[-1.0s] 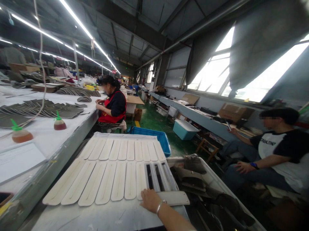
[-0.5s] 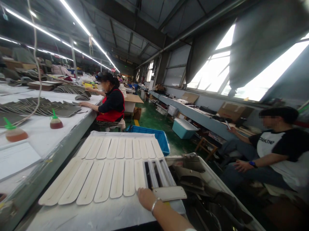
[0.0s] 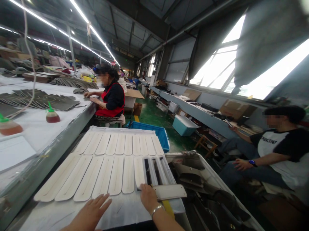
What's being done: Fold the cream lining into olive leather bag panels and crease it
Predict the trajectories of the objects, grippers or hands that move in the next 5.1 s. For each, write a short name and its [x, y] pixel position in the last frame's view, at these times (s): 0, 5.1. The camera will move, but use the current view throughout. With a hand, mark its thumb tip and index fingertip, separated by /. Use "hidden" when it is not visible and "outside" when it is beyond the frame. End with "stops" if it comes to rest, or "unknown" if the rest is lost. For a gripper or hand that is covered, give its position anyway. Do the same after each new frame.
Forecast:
left hand: outside/[112, 201] outside
right hand: [144, 192]/[142, 188] outside

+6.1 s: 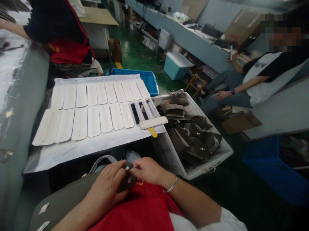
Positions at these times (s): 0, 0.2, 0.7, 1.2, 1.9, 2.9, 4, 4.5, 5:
olive leather bag: [82, 198] [84, 195] [83, 194] [83, 194] [83, 191] [83, 192] [72, 197] [61, 203] [83, 193]
left hand: [126, 186]/[126, 177] [126, 185]/[128, 175] [127, 184]/[130, 167] [125, 185]/[127, 163] [122, 185]/[125, 164] [125, 184]/[127, 164] [27, 214]/outside [18, 218]/outside [26, 215]/outside
right hand: [131, 171]/[135, 175] [132, 171]/[135, 174] [131, 172]/[136, 171] [130, 175]/[133, 167] [130, 169]/[134, 172] [129, 173]/[132, 168] unknown

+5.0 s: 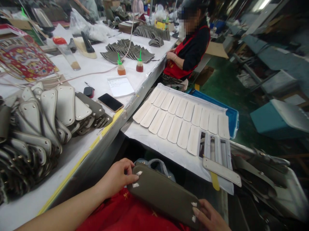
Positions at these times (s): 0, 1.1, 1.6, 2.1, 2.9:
left hand: [137, 176]/[129, 178] [143, 176]/[142, 165] [151, 209]/[166, 179] [154, 205]/[167, 184] [143, 202]/[160, 194]
right hand: [194, 205]/[193, 209] [197, 207]/[196, 208] outside/[178, 187] [170, 226]/[173, 188] outside/[178, 201]

